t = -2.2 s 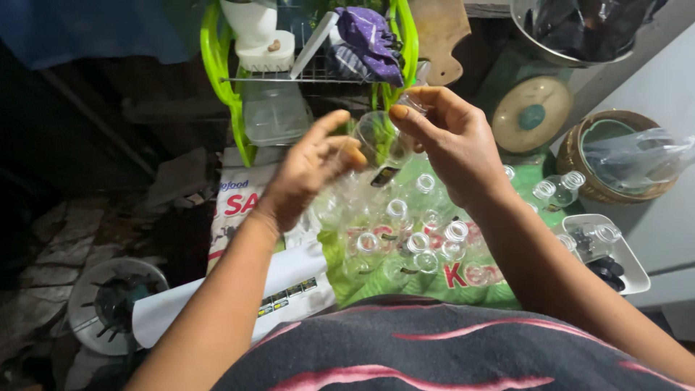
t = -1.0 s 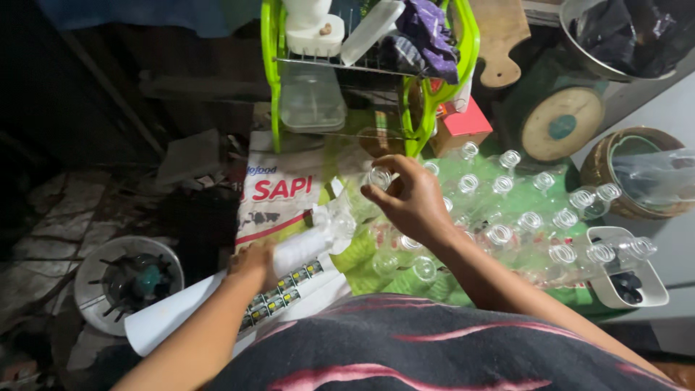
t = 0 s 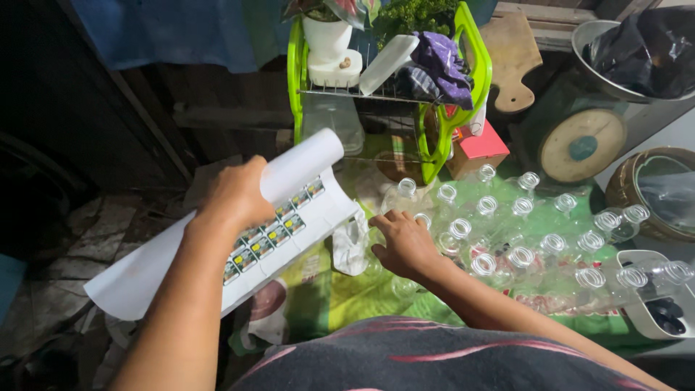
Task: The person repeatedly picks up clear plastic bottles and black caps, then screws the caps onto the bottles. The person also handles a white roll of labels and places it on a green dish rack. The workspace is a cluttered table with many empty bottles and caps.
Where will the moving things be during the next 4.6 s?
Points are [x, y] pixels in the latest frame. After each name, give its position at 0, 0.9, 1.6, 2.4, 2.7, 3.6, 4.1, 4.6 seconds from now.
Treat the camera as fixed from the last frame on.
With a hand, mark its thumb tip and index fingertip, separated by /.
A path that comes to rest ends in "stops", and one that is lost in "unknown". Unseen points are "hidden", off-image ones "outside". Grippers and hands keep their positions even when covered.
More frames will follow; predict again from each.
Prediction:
white roll of label sheet: [228, 231] [297, 128] [346, 130] [357, 124] [333, 178] [386, 153] [382, 127] [377, 116]
left hand: [263, 211]/[263, 178] [264, 106]/[254, 66] [351, 143]/[322, 116] [376, 138]/[345, 110] [345, 170]/[322, 153] [348, 184]/[332, 185] [312, 174]/[307, 181] [286, 164]/[287, 174]
right hand: [376, 249]/[373, 224] [348, 218]/[336, 198] [352, 203]/[351, 174] [365, 216]/[370, 170] [348, 239]/[342, 217] [384, 175]/[377, 179] [381, 152]/[378, 157] [384, 138]/[386, 144]

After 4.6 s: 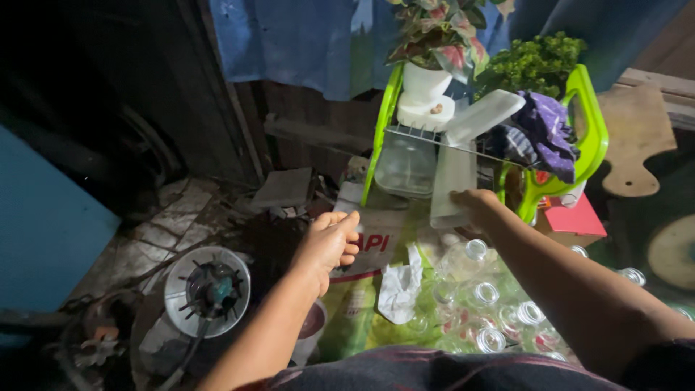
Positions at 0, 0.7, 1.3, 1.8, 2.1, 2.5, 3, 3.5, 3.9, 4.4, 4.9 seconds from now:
white roll of label sheet: [454, 174] [462, 187] stops
clear plastic bottle: [438, 306] [438, 306] [436, 308] [442, 306] [442, 309] [424, 310] [389, 298] [373, 309] [353, 291] [353, 299] [354, 306]
clear plastic bottle: [467, 264] [467, 264] [467, 264] [480, 273] [481, 275] [475, 278] [464, 269] [421, 272] [391, 245] [379, 261] [374, 259]
left hand: [355, 215]/[353, 222] [414, 269]/[403, 262] [447, 317]/[454, 288] [447, 311]/[454, 290] [446, 314]/[452, 295] [427, 304]/[431, 290] [390, 291]/[396, 273] [376, 294]/[379, 280] [348, 283]/[355, 266] [356, 283]/[354, 265] [377, 283]/[356, 241]
right hand: [456, 195]/[457, 201] [504, 210]/[500, 208] [493, 257]/[490, 233] [478, 263]/[482, 241] [490, 267]/[475, 253] [474, 274]/[468, 257] [472, 261]/[461, 245] [442, 257]/[419, 248] [416, 234]/[396, 226] [391, 251]/[374, 251] [387, 245]/[363, 240]

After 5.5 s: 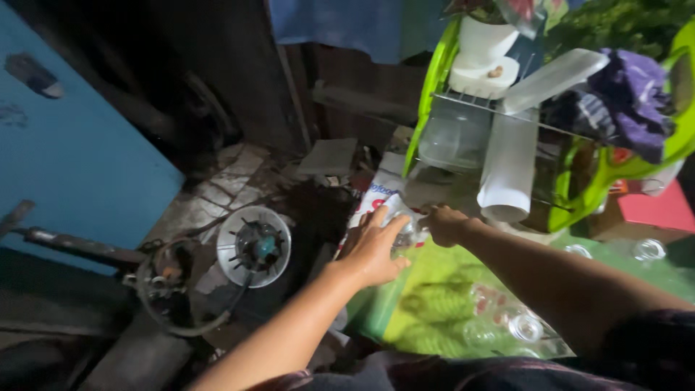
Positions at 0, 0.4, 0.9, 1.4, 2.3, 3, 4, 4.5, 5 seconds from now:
crumpled white paper scrap: [400, 212] [403, 211] [505, 174] outside outside outside hidden hidden hidden
clear plastic bottle: [406, 232] [407, 231] hidden hidden [415, 271] [415, 271] [415, 271] [415, 271] [405, 243]
left hand: [405, 267]/[406, 218] [410, 259]/[410, 211] [466, 184]/[428, 143] [567, 184]/[583, 171] outside outside [667, 284]/[641, 264] [409, 254]/[395, 237] [374, 267]/[374, 251]
right hand: [438, 234]/[421, 230] [420, 233]/[415, 218] [468, 172]/[463, 170] [587, 220]/[612, 181] outside outside outside [585, 268]/[585, 256] [402, 240]/[398, 212]

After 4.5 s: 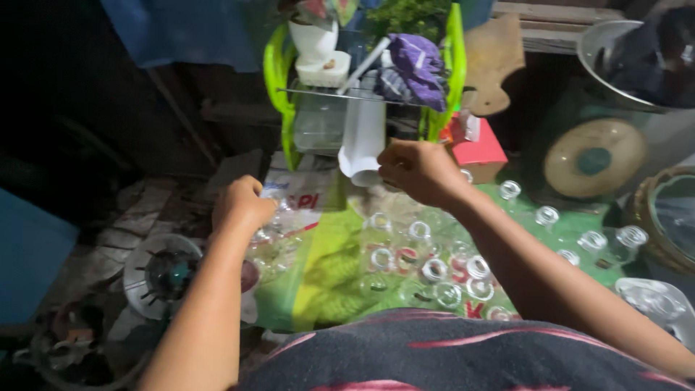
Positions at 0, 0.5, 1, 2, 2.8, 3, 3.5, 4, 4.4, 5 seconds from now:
clear plastic bottle: [261, 244] [264, 245] [258, 231] [266, 211] [253, 209] stops
clear plastic bottle: [280, 215] [275, 198] [275, 189] [273, 182] stops
clear plastic bottle: hidden hidden hidden hidden [349, 265] [359, 264] [367, 275] [303, 255] [265, 244] [268, 249]
left hand: [272, 203]/[260, 193] [252, 224]/[252, 213] [256, 214]/[259, 202] [260, 201]/[266, 182] [346, 242]/[350, 222] [356, 258]/[366, 245] [360, 262]/[360, 259] [296, 242]/[294, 217] [252, 228]/[258, 205] [251, 232]/[258, 214]
right hand: [380, 173]/[382, 166] [271, 195]/[266, 175] [273, 182]/[267, 164] [272, 177]/[263, 149] [379, 226]/[379, 215] [377, 254]/[376, 242] [367, 268]/[369, 251] [292, 246]/[297, 218] [250, 230]/[254, 208] [251, 236]/[258, 215]

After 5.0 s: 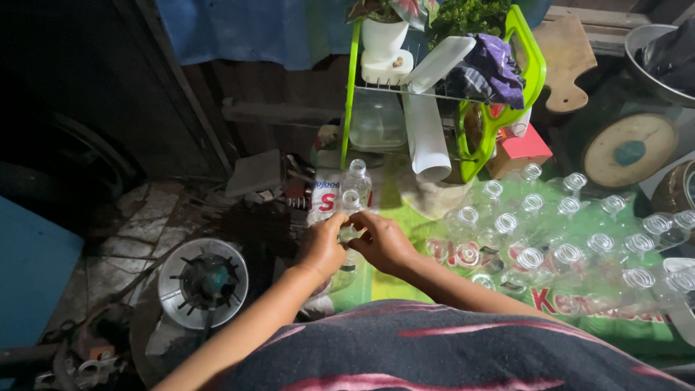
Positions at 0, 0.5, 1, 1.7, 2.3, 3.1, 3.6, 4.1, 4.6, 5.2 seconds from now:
clear plastic bottle: hidden hidden hidden [478, 245] [498, 242] [473, 224] [443, 193] [422, 192] [394, 193] [386, 183]
left hand: [341, 239]/[349, 220] [337, 241]/[345, 222] [366, 231]/[368, 211] [451, 247]/[458, 221] [447, 232]/[445, 228] [443, 218]/[460, 204] [447, 223]/[430, 165] [406, 204]/[405, 162] [351, 208]/[354, 186] [350, 202]/[356, 183]
right hand: [351, 244]/[352, 221] [354, 247]/[352, 224] [379, 243]/[380, 220] [473, 246]/[480, 226] [485, 247]/[488, 229] [464, 228]/[466, 214] [436, 170]/[458, 162] [419, 181]/[415, 154] [403, 183]/[405, 161] [392, 175]/[388, 156]

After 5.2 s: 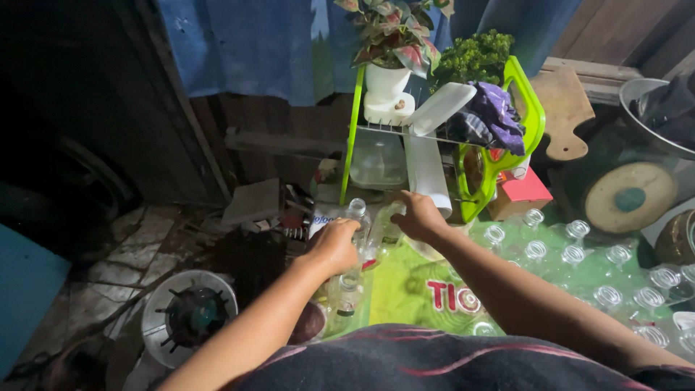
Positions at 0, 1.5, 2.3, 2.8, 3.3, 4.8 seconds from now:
clear plastic bottle: hidden [487, 289] [485, 283] [423, 264] [381, 259] [373, 262]
left hand: [350, 246]/[357, 226] [445, 259]/[456, 240] [442, 265]/[452, 245] [376, 244]/[382, 229] [342, 249]/[346, 229] [348, 257]/[352, 238]
right hand: [393, 219]/[389, 200] [493, 266]/[495, 253] [490, 272]/[492, 271] [432, 248]/[437, 246] [386, 241]/[391, 239] [378, 247]/[381, 245]

